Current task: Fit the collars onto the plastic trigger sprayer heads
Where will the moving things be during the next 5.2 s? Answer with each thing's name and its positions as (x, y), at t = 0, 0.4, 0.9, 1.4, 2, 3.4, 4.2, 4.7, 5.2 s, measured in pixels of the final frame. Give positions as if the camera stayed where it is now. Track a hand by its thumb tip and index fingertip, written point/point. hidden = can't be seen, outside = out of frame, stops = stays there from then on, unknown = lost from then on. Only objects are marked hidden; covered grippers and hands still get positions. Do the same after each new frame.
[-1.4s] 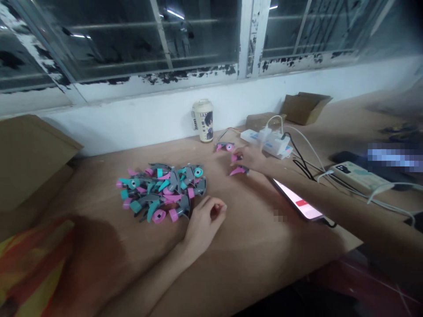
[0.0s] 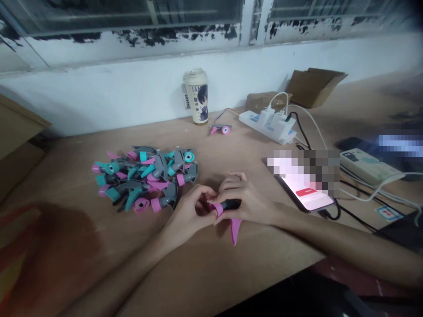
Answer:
pink and grey trigger sprayer head: (231, 210) (229, 209) (227, 207) (229, 194) (229, 201) (225, 199) (149, 166) (165, 164) hidden
left hand: (219, 211)/(217, 200) (214, 207)/(215, 198) (210, 206)/(211, 210) (209, 198)/(211, 204) (212, 199)/(207, 204) (208, 195)/(210, 198) (222, 212)/(218, 223) (216, 208)/(219, 205) (216, 206)/(216, 202)
right hand: (216, 224)/(215, 209) (216, 212)/(216, 205) (219, 205)/(215, 200) (221, 200)/(216, 184) (219, 213)/(212, 194) (215, 204)/(212, 188) (140, 175)/(137, 161) (162, 170)/(164, 155) (221, 129)/(229, 125)

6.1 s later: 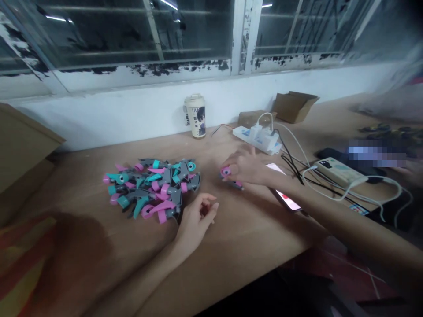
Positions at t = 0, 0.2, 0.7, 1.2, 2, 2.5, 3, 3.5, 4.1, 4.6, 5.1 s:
pink and grey trigger sprayer head: (229, 174) (222, 187) (230, 198) (225, 198) (228, 214) (228, 212) (227, 214) (228, 213) (228, 214) (224, 203) (226, 203)
left hand: (217, 206)/(216, 203) (216, 205)/(216, 203) (217, 205)/(216, 204) (214, 204)/(213, 202) (219, 217)/(216, 211) (218, 215)/(213, 209) (219, 217)/(214, 210) (218, 214)/(214, 209) (218, 216)/(213, 211) (213, 208)/(209, 205) (215, 213)/(220, 199)
right hand: (224, 179)/(222, 171) (218, 190)/(212, 184) (222, 199)/(223, 200) (219, 206)/(214, 199) (219, 227)/(219, 214) (217, 227)/(219, 211) (218, 228)/(218, 213) (217, 228)/(220, 213) (218, 230)/(218, 214) (218, 210)/(213, 197) (219, 209)/(215, 196)

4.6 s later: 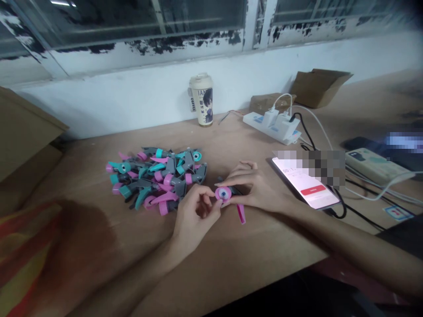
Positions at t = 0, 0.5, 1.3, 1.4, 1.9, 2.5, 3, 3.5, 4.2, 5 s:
pink and grey trigger sprayer head: (232, 197) (234, 197) (231, 203) (231, 203) (234, 206) (233, 202) (229, 198) (229, 200) (229, 204) (231, 197)
left hand: (218, 202)/(215, 199) (221, 208)/(227, 193) (224, 205)/(224, 200) (224, 206)/(223, 201) (217, 207)/(223, 206) (214, 201)/(219, 201) (209, 197)/(215, 196) (215, 197)/(220, 196) (214, 202)/(220, 202) (215, 195)/(217, 196)
right hand: (225, 205)/(218, 190) (226, 204)/(221, 189) (224, 210)/(221, 198) (224, 210)/(222, 199) (225, 217)/(222, 203) (224, 212)/(219, 196) (224, 211)/(216, 191) (225, 212)/(217, 195) (220, 216)/(216, 202) (221, 207)/(217, 191)

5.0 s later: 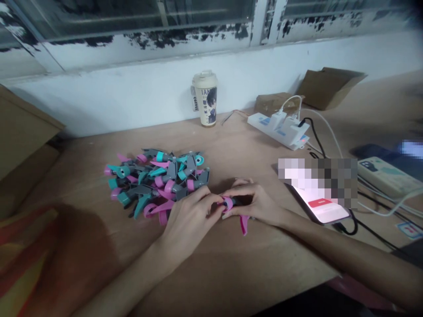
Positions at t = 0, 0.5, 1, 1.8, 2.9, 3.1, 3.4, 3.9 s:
left hand: (219, 206)/(220, 207) (222, 205)/(223, 205) (222, 204)/(223, 206) (221, 204)/(228, 199) (72, 176)/(87, 171) (103, 157)/(120, 163) (127, 152)/(138, 154) (105, 160)/(118, 153)
right hand: (225, 219)/(220, 202) (227, 216)/(221, 197) (225, 214)/(222, 196) (223, 208)/(221, 193) (186, 181)/(202, 155) (177, 167)/(191, 152) (173, 161)/(183, 148) (168, 155)/(180, 142)

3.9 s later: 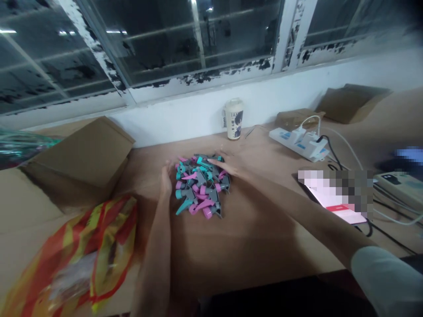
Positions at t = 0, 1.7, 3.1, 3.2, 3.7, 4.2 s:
pile of pink and teal sprayer heads: (202, 183) (258, 159) (263, 155) stops
pink and grey trigger sprayer head: hidden hidden hidden hidden (270, 181) (273, 172)
left hand: (165, 164)/(171, 159) (232, 135)/(235, 139) (239, 193)/(240, 198) (240, 194)/(240, 199) (239, 199)/(242, 202) (240, 194)/(241, 198)
right hand: (209, 162)/(215, 152) (277, 183)/(263, 160) (252, 189)/(248, 170) (257, 188)/(254, 172) (262, 185)/(269, 176) (262, 178)/(267, 166)

